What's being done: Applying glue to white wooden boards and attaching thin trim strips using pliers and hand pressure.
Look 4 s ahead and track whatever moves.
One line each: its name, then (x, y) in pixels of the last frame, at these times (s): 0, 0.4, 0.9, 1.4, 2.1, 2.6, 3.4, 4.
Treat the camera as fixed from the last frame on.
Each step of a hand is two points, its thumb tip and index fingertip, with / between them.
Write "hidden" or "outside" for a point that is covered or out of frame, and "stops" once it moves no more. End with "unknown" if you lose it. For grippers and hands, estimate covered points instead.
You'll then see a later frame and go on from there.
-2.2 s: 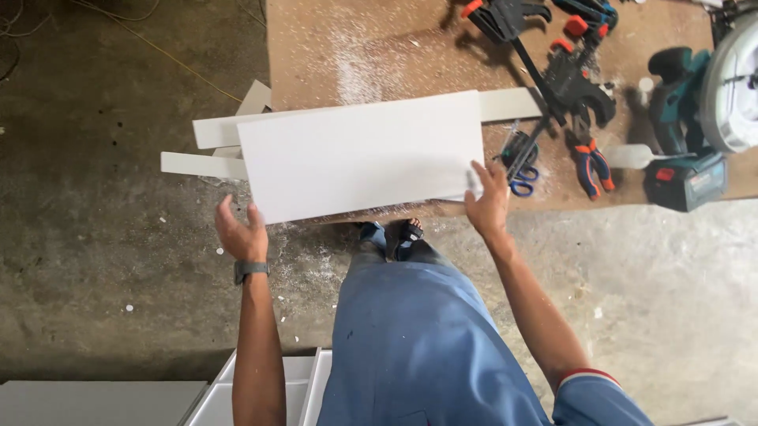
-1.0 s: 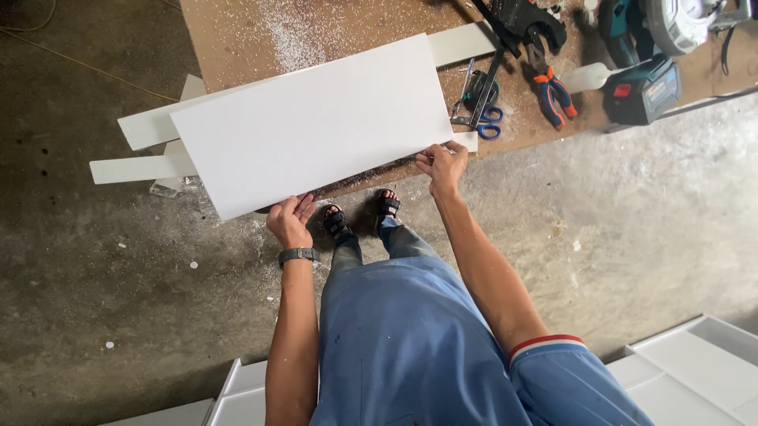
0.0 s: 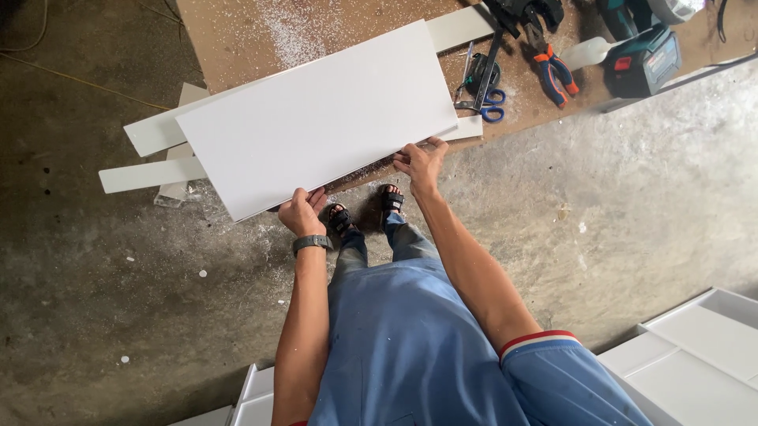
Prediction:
left hand: (302, 189)/(307, 190) (302, 190)/(306, 194) (303, 193)/(302, 189) (288, 205)/(287, 198) (255, 225)/(226, 222) (257, 220)/(242, 219) (258, 222)/(245, 223) (258, 223)/(246, 225)
right hand: (406, 148)/(430, 139) (405, 147)/(427, 139) (404, 148)/(427, 137) (419, 144)/(440, 137) (449, 138)/(458, 134) (458, 135)/(466, 127) (460, 137)/(462, 122) (459, 133)/(460, 123)

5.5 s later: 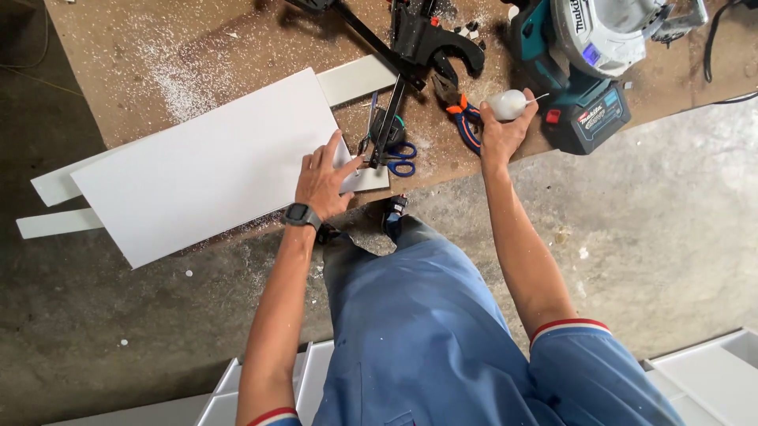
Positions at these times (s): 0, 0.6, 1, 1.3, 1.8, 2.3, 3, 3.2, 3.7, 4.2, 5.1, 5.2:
translucent glue bottle with thin nozzle: (509, 105) (425, 199) (408, 207) (405, 207) (401, 209) (401, 208) (414, 207) (429, 192) (427, 198) (413, 209) (405, 210) (405, 210)
left hand: (350, 195)/(357, 156) (346, 189)/(357, 172) (351, 188)/(358, 164) (351, 188)/(360, 170) (346, 190)/(357, 171) (346, 191)/(358, 172) (348, 187)/(360, 175) (349, 186)/(359, 175) (347, 185)/(354, 166) (348, 185)/(354, 171) (252, 217)/(232, 213) (226, 246)/(211, 256)
right hand: (484, 102)/(525, 88) (413, 216)/(430, 188) (396, 225)/(415, 201) (394, 226)/(412, 203) (391, 227)/(411, 206) (391, 227)/(411, 205) (403, 223)/(421, 195) (411, 205)/(434, 180) (411, 211)/(432, 184) (401, 227)/(416, 197) (395, 229)/(407, 200) (397, 229)/(410, 200)

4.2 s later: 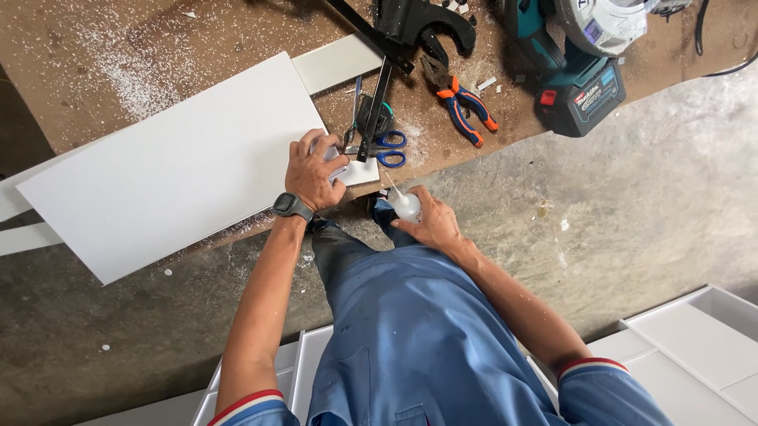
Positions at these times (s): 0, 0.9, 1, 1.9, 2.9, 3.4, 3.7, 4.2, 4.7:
thin white trim strip: hidden (236, 231) (236, 231) (246, 256) (230, 270) (210, 263) (212, 256) (209, 256) (203, 254)
translucent glue bottle with thin nozzle: (406, 206) (396, 207) (396, 207) (422, 151) stops
left hand: (337, 183)/(342, 167) (236, 220)/(214, 217) (209, 252)/(193, 263) (249, 241)/(251, 243) (141, 296)/(133, 290) (125, 283)/(120, 276) (119, 284)/(124, 275) (122, 285)/(123, 280) (127, 283)/(122, 282)
right hand: (394, 224)/(408, 193) (388, 227)/(399, 196) (389, 227)/(402, 195) (396, 207)/(400, 190) (364, 202)/(354, 202) (339, 206)/(346, 201) (341, 202)/(348, 191) (332, 201)/(340, 183) (330, 198)/(336, 176)

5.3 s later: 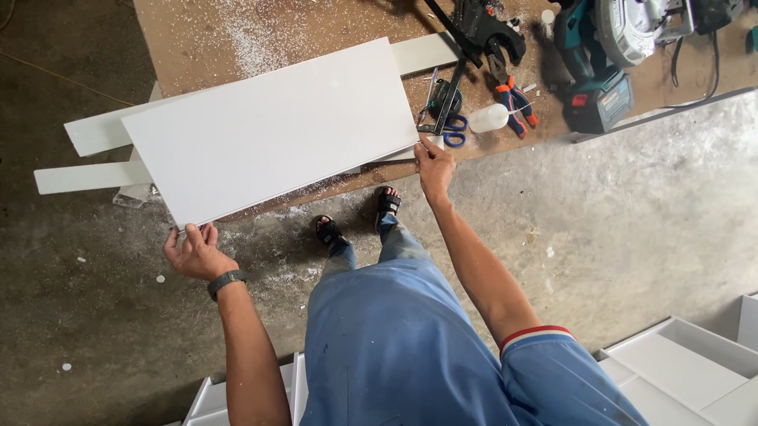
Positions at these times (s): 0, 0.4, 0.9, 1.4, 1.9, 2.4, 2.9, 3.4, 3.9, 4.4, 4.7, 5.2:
large white rectangular board: (276, 130) (276, 130) (276, 130) (276, 130) (276, 130) (288, 136) (291, 138) (297, 137) (288, 145) (278, 153) stops
thin white trim strip: (300, 186) (304, 186) (301, 192) (306, 191) (308, 188) (309, 193) (308, 196) (311, 197) (299, 206) (286, 208) stops
left hand: (190, 225)/(180, 228) (194, 220)/(181, 227) (203, 217)/(177, 225) (290, 194)/(280, 197) (298, 187)/(298, 192) (308, 186)/(297, 183) (351, 181)/(349, 186) (354, 179)/(352, 187) (344, 190)/(343, 195) stops
right hand: (416, 145)/(420, 134) (420, 149)/(424, 139) (410, 154)/(419, 152) (415, 151)/(421, 147) (418, 151)/(425, 147) (425, 162)/(434, 160) (425, 167)/(433, 164) (425, 168)/(434, 165) (427, 168)/(400, 123) (413, 177)/(388, 123) (414, 191)/(391, 125) (412, 194)/(390, 128)

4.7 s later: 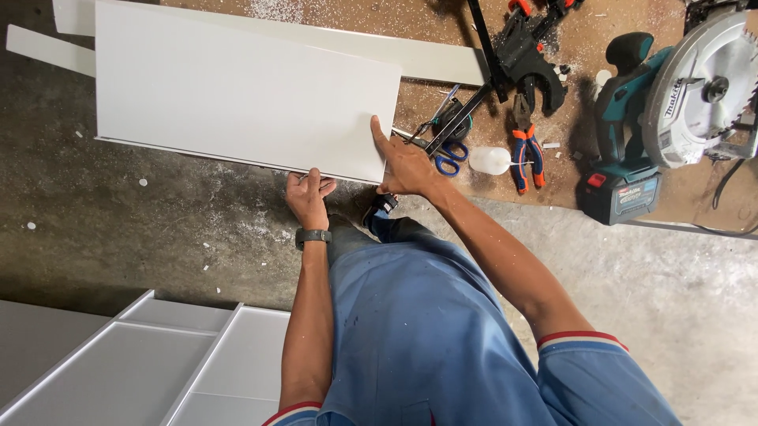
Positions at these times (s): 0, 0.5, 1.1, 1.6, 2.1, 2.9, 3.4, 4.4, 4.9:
thin white trim strip: (239, 161) (236, 159) (236, 158) (234, 159) (252, 165) (246, 166) (238, 167) (261, 168) (266, 181)
translucent glue bottle with thin nozzle: (489, 160) (489, 160) (489, 160) (489, 160) (489, 160) (489, 160) (489, 160) (489, 160) (487, 182)
left hand: (314, 167)/(311, 169) (313, 165)/(310, 170) (313, 166)/(309, 169) (313, 165)/(309, 169) (255, 166)/(241, 164) (120, 138)/(113, 132) (118, 144)/(99, 140) (229, 165)/(231, 161) (174, 168)/(181, 165)
right hand: (381, 194)/(377, 117) (379, 196)/(375, 120) (377, 193)/(378, 124) (385, 189)/(377, 125) (375, 200)/(376, 133) (377, 201)/(377, 134) (372, 205)/(373, 131) (474, 182)/(530, 177) (470, 177)/(511, 174)

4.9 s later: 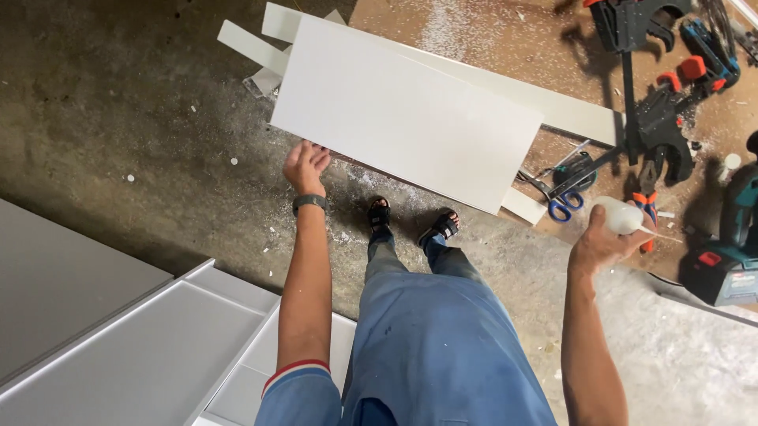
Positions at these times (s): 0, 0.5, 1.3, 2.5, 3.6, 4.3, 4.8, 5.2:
thin white trim strip: (383, 170) (390, 169) (385, 169) (385, 188) (371, 196) (390, 172) (398, 171) (399, 169)
translucent glue bottle with thin nozzle: (617, 215) (491, 212) (480, 185) (653, 197) stops
left hand: (308, 141)/(310, 139) (314, 138)/(315, 132) (318, 140)/(322, 138) (311, 154)/(322, 157) (288, 157)/(300, 164) (301, 136)/(310, 135) (306, 128)/(308, 128) (314, 129)/(301, 125)
right hand: (597, 207)/(645, 212) (468, 212)/(506, 196) (462, 189)/(495, 168) (568, 223)/(575, 214) (502, 240)/(506, 225) (510, 215)/(513, 210) (518, 214)/(517, 209) (519, 214)/(518, 209)

